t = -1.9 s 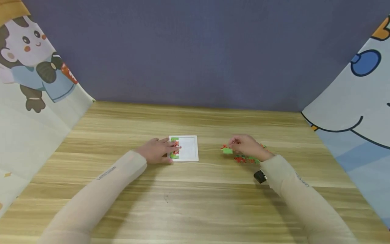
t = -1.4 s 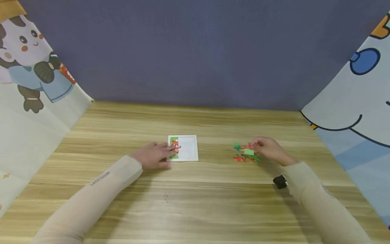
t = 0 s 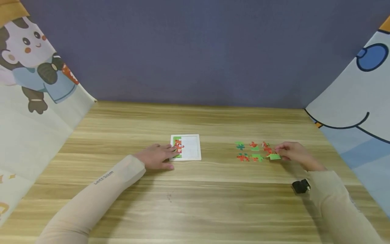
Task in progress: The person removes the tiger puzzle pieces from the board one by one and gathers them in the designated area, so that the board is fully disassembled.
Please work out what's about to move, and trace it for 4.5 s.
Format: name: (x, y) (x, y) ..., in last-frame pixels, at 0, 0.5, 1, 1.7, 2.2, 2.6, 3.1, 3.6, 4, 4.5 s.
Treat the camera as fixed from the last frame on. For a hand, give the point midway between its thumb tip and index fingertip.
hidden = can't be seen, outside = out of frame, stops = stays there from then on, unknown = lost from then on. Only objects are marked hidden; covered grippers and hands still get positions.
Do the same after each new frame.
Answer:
right hand: (278, 150) (280, 152) (281, 154) (277, 155) (278, 157) (277, 155) (255, 144) (229, 141) (209, 140) (194, 141)

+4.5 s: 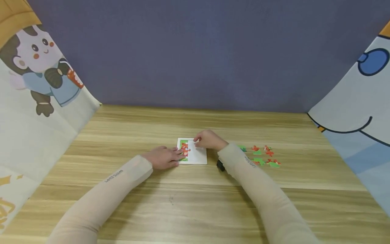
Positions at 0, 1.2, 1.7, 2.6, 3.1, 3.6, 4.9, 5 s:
green and orange corner puzzle piece: (184, 142) (184, 142) (184, 142) (186, 137) (186, 136) (188, 136) (218, 143) (221, 143)
right hand: (196, 144) (191, 145) (195, 143) (187, 143) (186, 142) (187, 137) (219, 143) (222, 143)

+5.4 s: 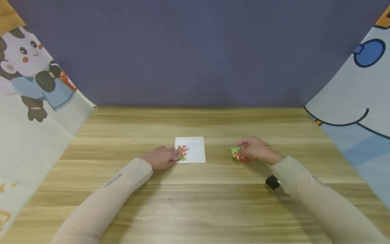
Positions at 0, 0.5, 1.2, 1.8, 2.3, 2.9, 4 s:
green and orange corner puzzle piece: (236, 152) (249, 160) (248, 172) stops
left hand: (181, 161) (182, 160) (182, 160) (181, 160) (181, 160) (184, 152) (186, 149)
right hand: (238, 150) (252, 158) (251, 169) (250, 170) (252, 170) (237, 159) (202, 148)

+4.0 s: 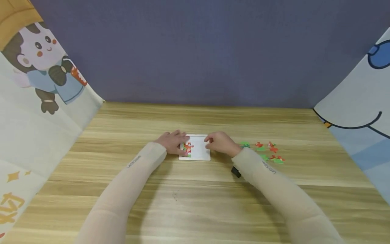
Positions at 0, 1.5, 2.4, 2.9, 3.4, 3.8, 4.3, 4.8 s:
mostly orange puzzle piece: (188, 146) (187, 144) (191, 145) (200, 145) (212, 147) (222, 150) (230, 152) (238, 154)
right hand: (207, 146) (191, 148) (195, 144) (203, 143) (215, 145) (226, 148) (234, 149) (241, 153)

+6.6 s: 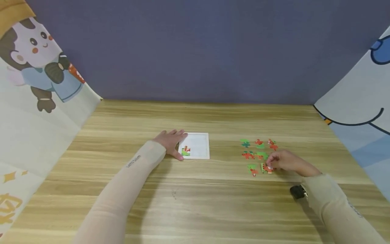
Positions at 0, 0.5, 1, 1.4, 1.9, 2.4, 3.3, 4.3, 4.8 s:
mostly green corner puzzle piece: (186, 152) (186, 152) (186, 152) (186, 152) (186, 153) (188, 152) (207, 146) (274, 169) hidden
right hand: (271, 167) (253, 153) (208, 148) (194, 148) (189, 153) (191, 149) (214, 145) (278, 163) unknown

